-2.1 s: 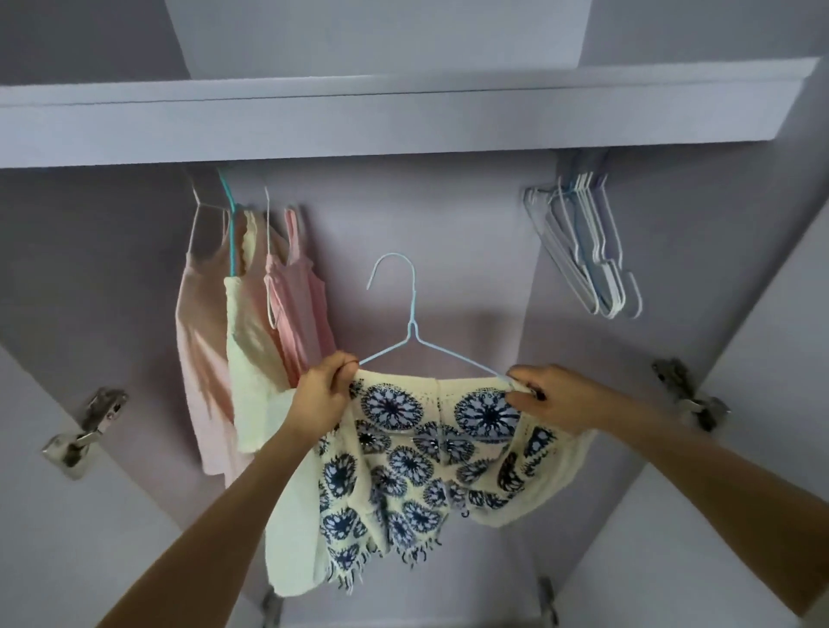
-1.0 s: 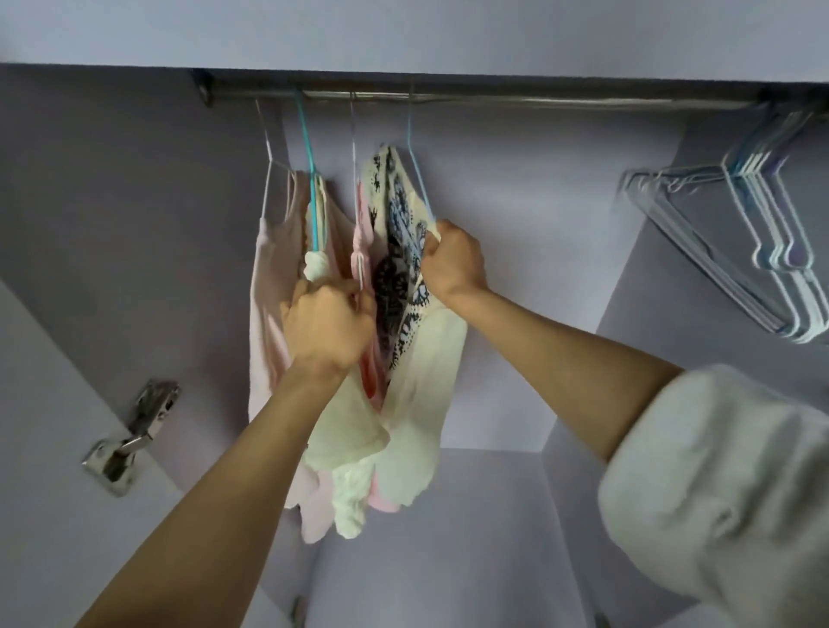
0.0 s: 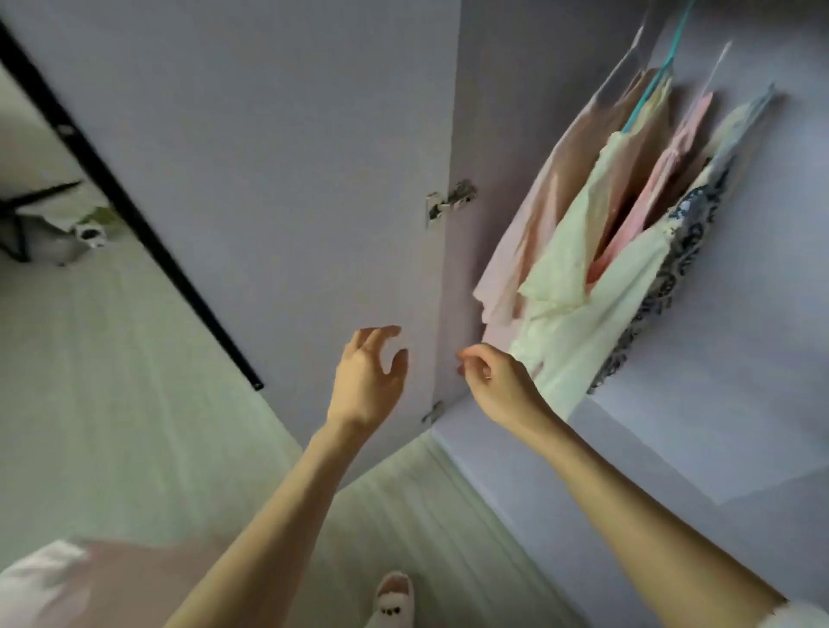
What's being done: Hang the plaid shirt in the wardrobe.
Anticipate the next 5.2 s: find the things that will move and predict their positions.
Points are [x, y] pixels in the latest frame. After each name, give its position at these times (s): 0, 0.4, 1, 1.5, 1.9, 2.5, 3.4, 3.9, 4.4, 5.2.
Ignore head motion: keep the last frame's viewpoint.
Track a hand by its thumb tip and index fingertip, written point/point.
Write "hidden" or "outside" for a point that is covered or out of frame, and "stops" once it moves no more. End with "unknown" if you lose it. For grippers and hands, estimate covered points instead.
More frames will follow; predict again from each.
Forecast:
orange plaid shirt: hidden outside outside outside outside outside [491, 428] [504, 447] [477, 474] [756, 441]
left hand: [400, 350]/[397, 325] outside outside outside outside outside [404, 394]/[430, 384] [582, 326]/[586, 333] [621, 353]/[607, 354] [800, 301]/[785, 322]
right hand: [471, 363]/[456, 359] [115, 599]/[100, 627] outside outside outside [79, 526]/[100, 509] [533, 383]/[511, 377] [571, 358]/[592, 307] [607, 382]/[602, 395] outside

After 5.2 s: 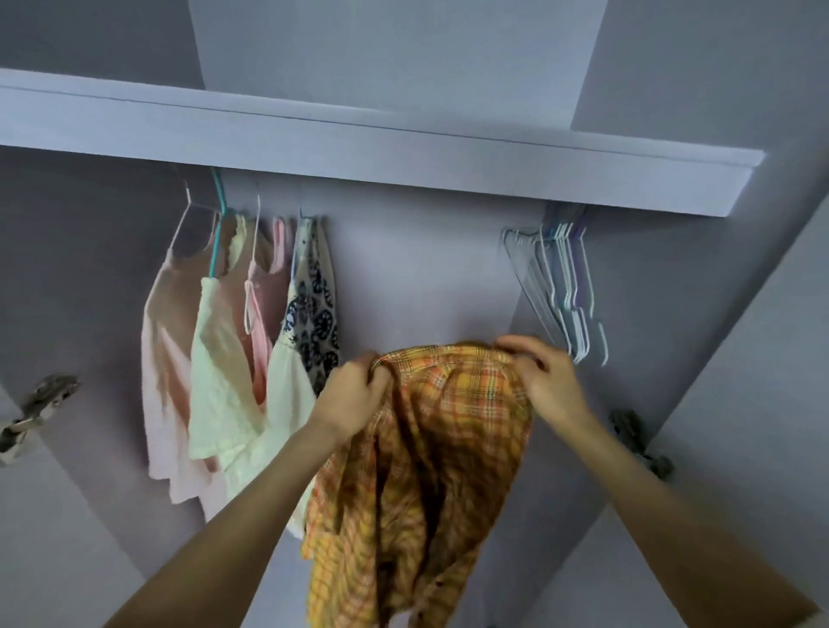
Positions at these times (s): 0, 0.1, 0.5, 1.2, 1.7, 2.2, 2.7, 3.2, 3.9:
orange plaid shirt: [414, 473] [425, 455] [416, 413] [362, 518] [227, 601] [206, 574] [259, 574] [240, 597] [241, 553]
white wire hanger: hidden hidden hidden [437, 353] [391, 410] [347, 490] [318, 484] [336, 463] [296, 449]
left hand: [382, 364]/[383, 381] [400, 334]/[398, 354] [410, 300]/[402, 321] [323, 365]/[344, 377] [222, 465]/[237, 455] [209, 439]/[238, 430] [159, 523]/[177, 488] [150, 531]/[129, 490] [174, 491]/[165, 480]
right hand: [512, 354]/[489, 338] [540, 327]/[534, 306] [564, 309]/[566, 305] [445, 423]/[446, 399] [406, 403]/[401, 418] [308, 437]/[290, 413] [287, 400]/[289, 425] [328, 386]/[319, 398] [307, 385]/[309, 393]

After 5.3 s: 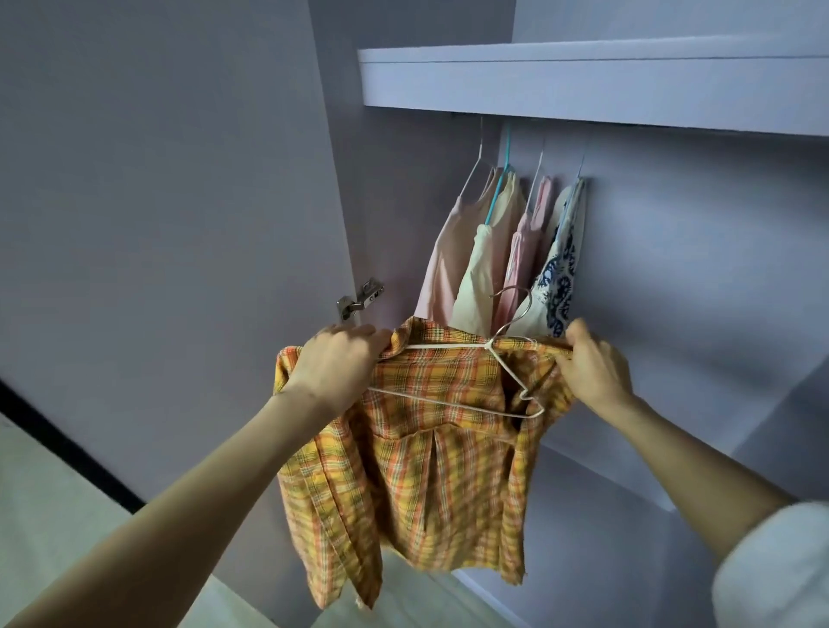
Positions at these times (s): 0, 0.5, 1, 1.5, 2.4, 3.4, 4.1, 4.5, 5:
orange plaid shirt: [421, 453] [433, 446] [424, 428] [428, 435] [462, 444] [407, 440] [468, 449] [488, 448] [461, 457]
white wire hanger: [473, 369] [454, 351] [427, 310] [451, 332] [480, 338] [445, 337] [494, 342] stops
left hand: [361, 344]/[373, 348] [338, 355]/[356, 348] [331, 312]/[332, 316] [366, 322]/[348, 328] [384, 363]/[371, 304] [395, 327]/[400, 299] [415, 325]/[415, 332] [449, 317]/[435, 347] [460, 316]/[464, 318]
right hand: [564, 349]/[569, 338] [584, 339]/[570, 322] [514, 367]/[517, 368] [459, 291]/[448, 304] [495, 299]/[483, 314] [591, 253]/[566, 247] [495, 293]/[489, 317] [507, 297]/[499, 321] [495, 339]/[501, 305]

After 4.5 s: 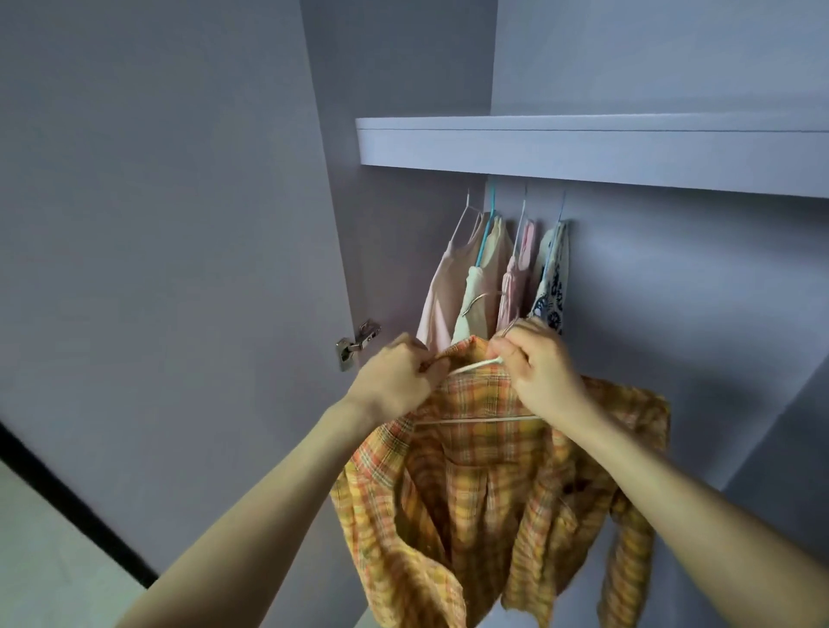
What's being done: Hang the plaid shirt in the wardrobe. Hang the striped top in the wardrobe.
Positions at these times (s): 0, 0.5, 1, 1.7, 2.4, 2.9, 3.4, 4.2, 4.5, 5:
orange plaid shirt: [486, 486] [460, 496] [462, 485] [453, 474] outside [659, 442] [584, 345] [587, 369] stops
white wire hanger: [492, 382] [491, 379] [471, 372] [479, 365] [728, 499] [659, 285] [598, 217] [579, 230] stops
left hand: [443, 357]/[431, 386] [453, 357]/[457, 358] [432, 356]/[434, 351] [388, 381]/[407, 320] [564, 440]/[559, 395] [546, 317]/[544, 280] [544, 333]/[551, 302] [443, 428]/[442, 390] [247, 612]/[242, 569] unknown
right hand: [496, 337]/[490, 360] [487, 377]/[491, 345] [542, 348]/[533, 324] [551, 379]/[550, 386] [767, 562]/[791, 604] [676, 345]/[676, 355] [615, 263]/[613, 260] [520, 434]/[509, 415] [342, 572]/[327, 566] outside

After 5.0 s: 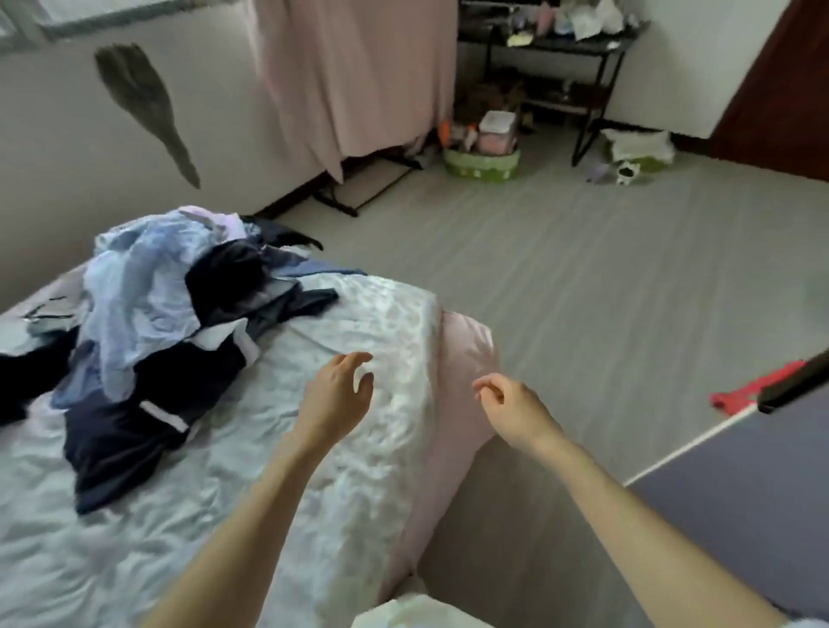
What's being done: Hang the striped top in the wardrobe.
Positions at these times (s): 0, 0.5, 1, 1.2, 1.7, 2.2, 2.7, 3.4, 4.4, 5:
light blue striped top: [143, 311] [143, 311] [148, 308] [171, 301] [323, 326] [545, 328] [761, 449] outside hidden hidden
left hand: [366, 371]/[367, 352] [157, 324]/[137, 306] [135, 338]/[140, 325] [191, 335]/[203, 322] [291, 370]/[245, 314] [525, 263]/[542, 267] [775, 366]/[823, 384] outside unknown
right hand: [483, 387]/[469, 384] [256, 301]/[249, 305] [230, 309]/[224, 313] [187, 286]/[181, 301] [310, 289]/[292, 291] [625, 285]/[605, 300] outside outside unknown

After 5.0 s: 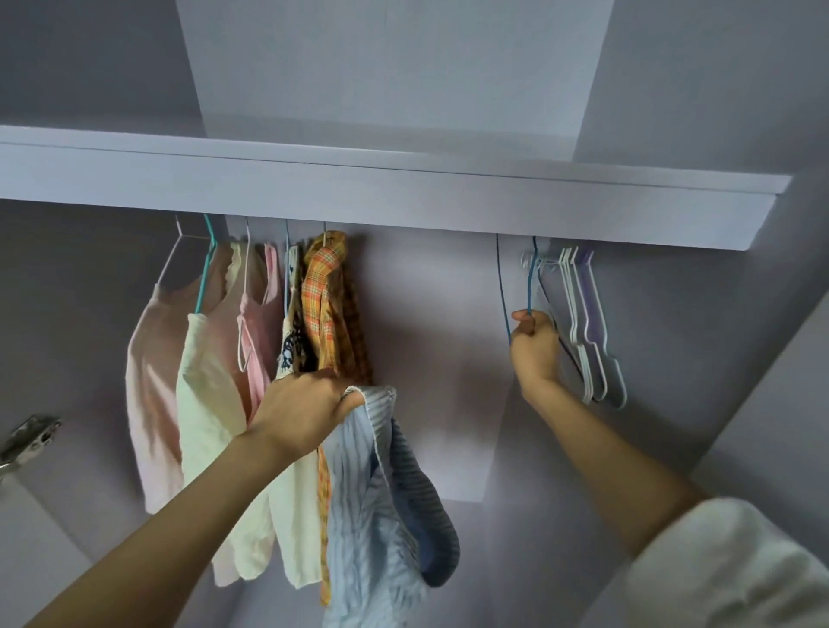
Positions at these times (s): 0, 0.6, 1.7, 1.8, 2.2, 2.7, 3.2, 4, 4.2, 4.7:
light blue striped top: [382, 505] [313, 609] [242, 604] [236, 616] outside outside outside outside outside [445, 484]
blue wire hanger: [521, 291] [437, 551] [277, 549] [287, 558] [239, 607] [206, 626] [225, 623] outside [531, 625] [411, 407]
left hand: [364, 385]/[347, 388] [307, 497]/[322, 496] [24, 525]/[94, 445] [3, 555]/[61, 452] [123, 556]/[144, 564] [143, 579]/[142, 575] [163, 581]/[170, 574] [333, 555]/[338, 518] [346, 514]/[351, 467] [352, 406]/[357, 354]
right hand: [532, 325]/[515, 318] [460, 481]/[451, 508] [371, 508]/[367, 487] [371, 498]/[360, 464] [285, 487]/[264, 507] [227, 507]/[217, 499] outside/[377, 534] outside outside/[653, 615] [460, 443]/[470, 411]

